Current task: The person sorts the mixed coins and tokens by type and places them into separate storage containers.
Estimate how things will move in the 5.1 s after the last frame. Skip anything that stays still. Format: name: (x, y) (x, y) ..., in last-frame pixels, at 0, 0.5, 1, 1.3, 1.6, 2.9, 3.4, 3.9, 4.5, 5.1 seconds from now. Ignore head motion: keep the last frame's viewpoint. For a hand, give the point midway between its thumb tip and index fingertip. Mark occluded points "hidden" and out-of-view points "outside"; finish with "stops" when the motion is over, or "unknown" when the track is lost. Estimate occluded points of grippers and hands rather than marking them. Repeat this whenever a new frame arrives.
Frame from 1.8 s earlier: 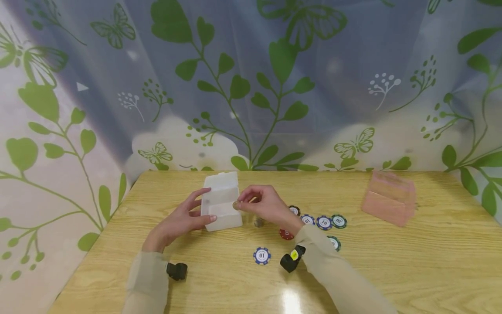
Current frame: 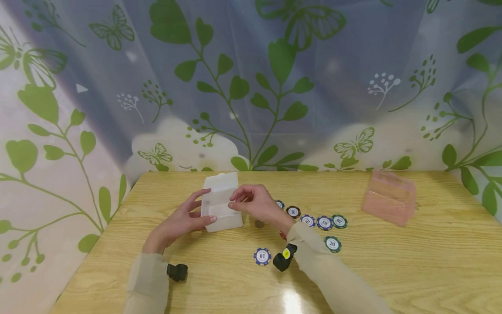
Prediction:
right hand: (232, 201) (233, 200) (238, 198) (242, 197) (246, 198) (258, 207) (260, 210) (261, 212) stops

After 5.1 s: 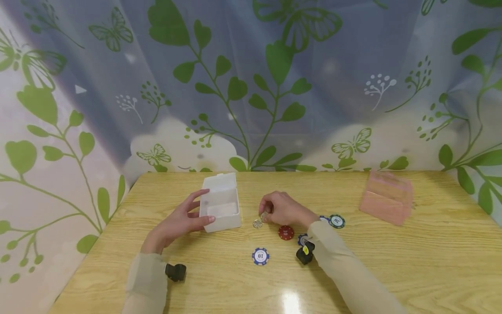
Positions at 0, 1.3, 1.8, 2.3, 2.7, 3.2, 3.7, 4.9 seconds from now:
small silver coin: (263, 215) (263, 214) (262, 211) (260, 209) (257, 207) (247, 204) (236, 197) (228, 199)
right hand: (262, 214) (263, 211) (263, 207) (261, 205) (257, 204) (248, 200) (239, 194) (230, 196)

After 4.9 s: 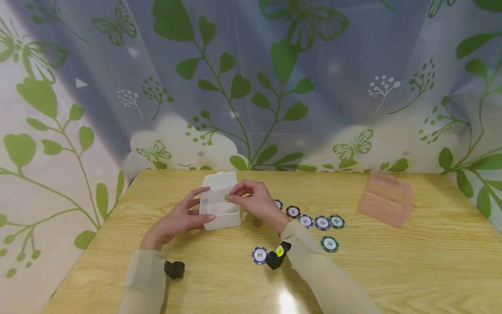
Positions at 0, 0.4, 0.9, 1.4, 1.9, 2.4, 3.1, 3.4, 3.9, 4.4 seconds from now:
small silver coin: (228, 197) (227, 197) (228, 211) stops
right hand: (230, 194) (230, 194) (231, 194) (233, 193) (238, 193) (244, 194) (256, 199) (258, 202) (257, 210) (253, 215)

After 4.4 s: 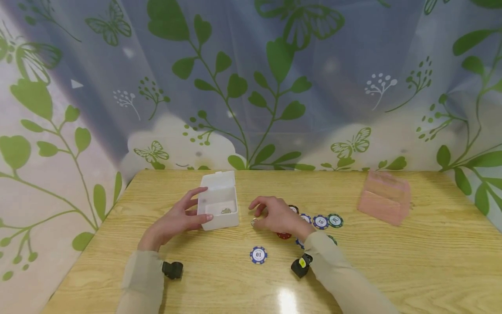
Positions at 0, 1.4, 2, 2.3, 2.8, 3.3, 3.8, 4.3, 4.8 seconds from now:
small silver coin: (255, 222) (255, 221) (255, 221) (256, 221) (254, 224) (254, 223) (253, 220) (252, 214) (245, 206)
right hand: (251, 214) (252, 217) (253, 218) (255, 220) (254, 221) (254, 221) (254, 216) (252, 209) (248, 201)

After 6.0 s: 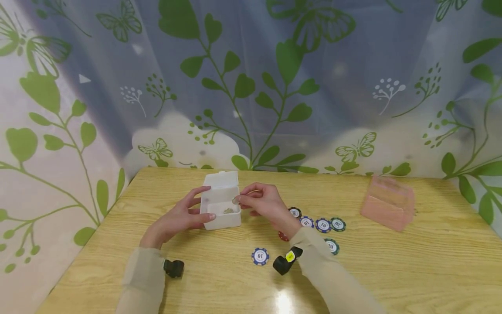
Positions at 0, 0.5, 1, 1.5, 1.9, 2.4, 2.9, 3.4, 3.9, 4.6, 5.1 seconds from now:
small silver coin: (236, 200) (234, 201) (229, 209) stops
right hand: (240, 195) (237, 195) (237, 194) (239, 195) (240, 198) (245, 200) (255, 198) (267, 198) (281, 195) (308, 192) (327, 192)

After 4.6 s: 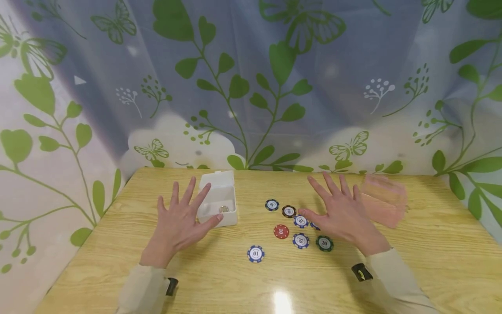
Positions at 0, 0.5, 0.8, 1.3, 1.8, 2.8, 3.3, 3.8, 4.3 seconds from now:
right hand: (302, 190) (321, 190) (332, 190) (352, 188) (369, 189) (397, 193) (391, 198) stops

